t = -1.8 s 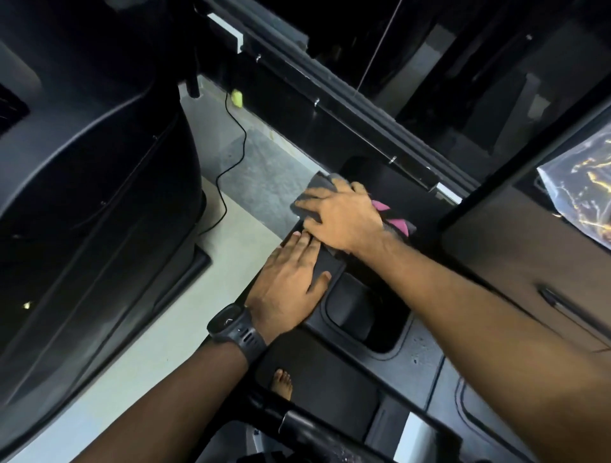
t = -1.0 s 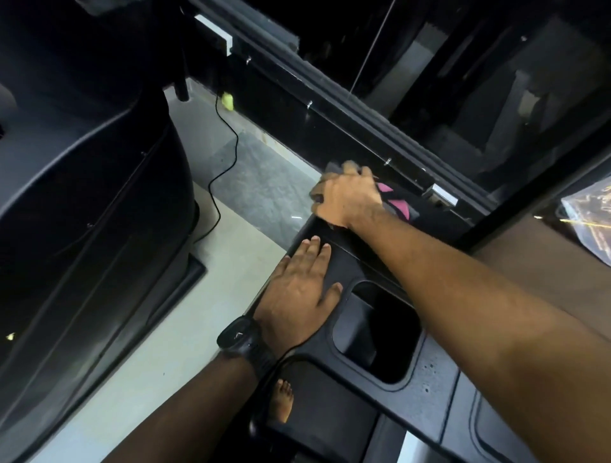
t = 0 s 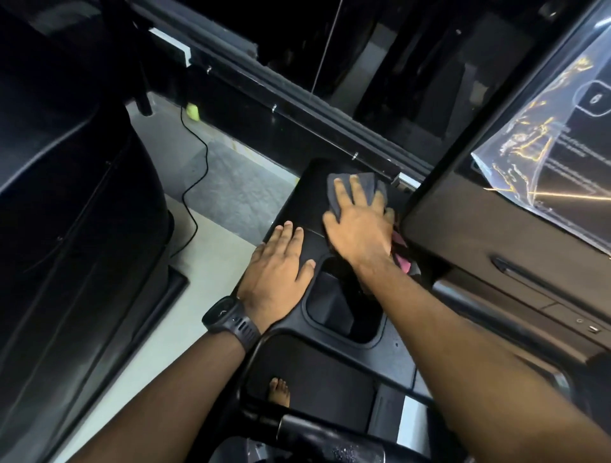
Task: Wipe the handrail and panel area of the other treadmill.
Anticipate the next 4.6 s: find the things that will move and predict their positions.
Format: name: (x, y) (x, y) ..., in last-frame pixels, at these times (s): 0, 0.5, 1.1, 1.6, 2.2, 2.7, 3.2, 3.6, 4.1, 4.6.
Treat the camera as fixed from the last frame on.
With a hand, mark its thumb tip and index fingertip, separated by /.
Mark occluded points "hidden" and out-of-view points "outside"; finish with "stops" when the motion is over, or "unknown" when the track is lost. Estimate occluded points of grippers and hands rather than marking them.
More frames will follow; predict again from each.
gray cloth with pink patches: (366, 215) (386, 243) (353, 198) (376, 205) (402, 280) (380, 262) (351, 194) (389, 256) (405, 306) (405, 330)
left hand: (310, 257)/(297, 222) (312, 258)/(299, 224) (313, 258)/(299, 223) (313, 257)/(303, 224) (310, 262)/(301, 228) (310, 261)/(301, 227) (309, 262)/(298, 227) (305, 272)/(298, 236) (299, 285)/(294, 249) (297, 307)/(290, 266)
right hand: (332, 207)/(343, 174) (352, 231)/(365, 198) (313, 198)/(314, 170) (353, 190)/(367, 165) (375, 262)/(387, 230) (344, 260)/(343, 224) (324, 192)/(328, 166) (358, 253)/(373, 222) (377, 286)/(403, 252) (369, 317)/(401, 281)

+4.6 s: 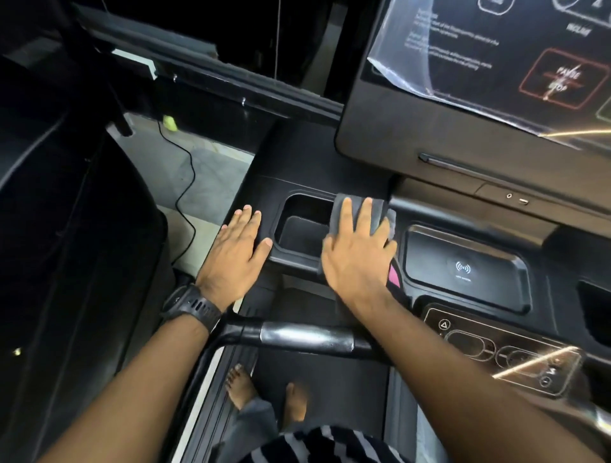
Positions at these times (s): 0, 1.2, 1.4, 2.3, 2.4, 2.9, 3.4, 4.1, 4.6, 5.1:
gray cloth with pink patches: (364, 241) (290, 251) (279, 235) (310, 259) (330, 264) (372, 239) (326, 239) (358, 268) (319, 191) (328, 188)
left hand: (265, 238)/(254, 207) (239, 276)/(230, 239) (241, 269)/(229, 234) (240, 276)/(233, 235) (241, 275)/(232, 235) (247, 272)/(242, 232) (251, 264)/(245, 224) (247, 265)/(245, 224) stops
right hand: (331, 236)/(354, 199) (262, 271)/(253, 230) (236, 243)/(237, 206) (288, 272)/(293, 224) (304, 273)/(311, 226) (341, 237)/(363, 202) (307, 244)/(306, 209) (326, 262)/(320, 263) (329, 219)/(308, 231) (314, 231)/(301, 229)

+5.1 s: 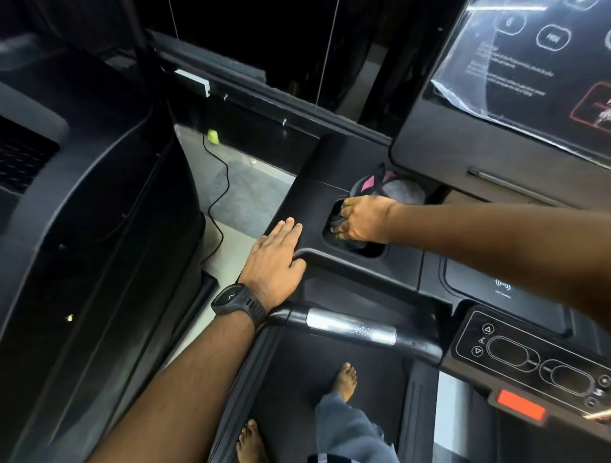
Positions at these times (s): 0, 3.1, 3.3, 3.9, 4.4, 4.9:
gray cloth with pink patches: (374, 196) (397, 268) (361, 267) (373, 253) (416, 213) (422, 245)
left hand: (295, 256)/(297, 219) (293, 253)/(298, 218) (293, 252)/(298, 219) (290, 256)/(296, 223) (289, 261)/(296, 227) (288, 268)/(295, 232)
right hand: (357, 234)/(343, 232) (372, 249)/(368, 253) (354, 228)/(347, 222) (359, 254)/(350, 240) (379, 234)/(359, 232) (376, 247)/(367, 241)

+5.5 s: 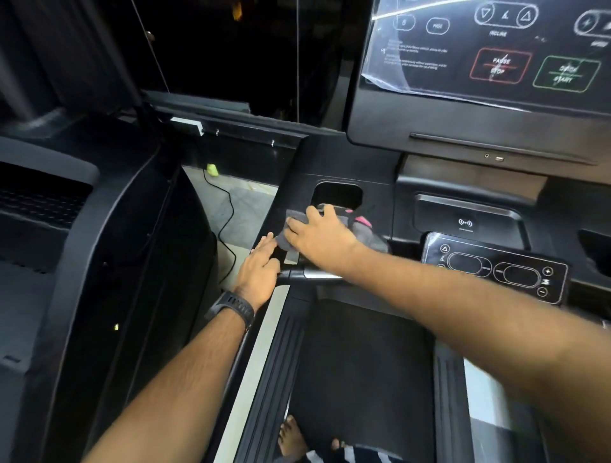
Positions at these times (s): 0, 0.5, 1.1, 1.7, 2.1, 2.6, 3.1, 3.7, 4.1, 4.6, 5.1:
gray cloth with pink patches: (334, 229) (343, 220) (351, 221) (373, 220) (369, 218) (324, 214) (323, 217) (350, 217) (374, 220) (375, 218) (310, 220)
right hand: (309, 241)/(292, 222) (342, 244)/(310, 242) (356, 252)/(327, 252) (370, 248)/(347, 258) (358, 244)/(333, 255) (326, 232)/(297, 253) (325, 238)/(297, 246) (346, 240)/(318, 250) (362, 244)/(334, 253) (361, 245)/(336, 255) (316, 231)/(285, 251)

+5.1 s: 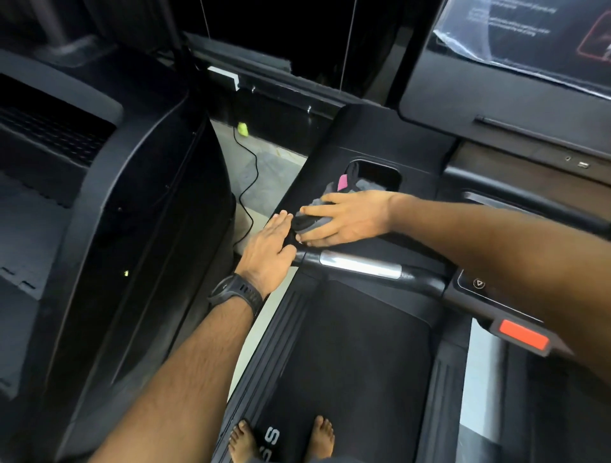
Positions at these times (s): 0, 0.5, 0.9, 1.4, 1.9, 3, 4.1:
gray cloth with pink patches: (336, 200) (360, 199) (323, 275) (324, 262) (329, 275) (359, 264) (403, 283)
left hand: (285, 243)/(287, 210) (285, 243)/(287, 210) (278, 252)/(284, 222) (272, 257)/(282, 227) (276, 256)/(282, 226) (286, 258)/(287, 222) (290, 263)/(286, 224)
right hand: (341, 214)/(303, 230) (343, 218)/(317, 215) (298, 239)/(309, 230) (297, 251)/(314, 253) (312, 240)/(328, 248) (343, 256)/(357, 252) (387, 265)/(397, 265)

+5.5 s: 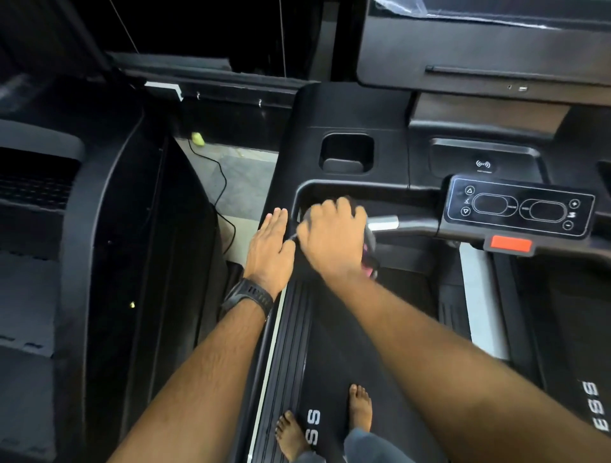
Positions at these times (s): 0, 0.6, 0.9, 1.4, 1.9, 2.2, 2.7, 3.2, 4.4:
gray cloth with pink patches: (346, 234) (350, 230) (355, 230) (351, 229) (390, 227) (396, 227) (381, 227) (353, 229) (308, 309)
left hand: (284, 239)/(281, 207) (284, 242)/(279, 211) (284, 241)/(279, 210) (288, 242)/(281, 211) (290, 242)/(281, 210) (294, 242)/(280, 210) (296, 241)/(282, 211) (290, 236)/(282, 212) (272, 251)/(275, 238)
right hand: (310, 218)/(322, 219) (361, 247)/(321, 243) (363, 248)/(324, 250) (367, 252)/(329, 251) (392, 253)/(357, 248) (403, 251)/(368, 246) (398, 252)/(363, 248) (371, 251)/(333, 250) (302, 307)/(295, 257)

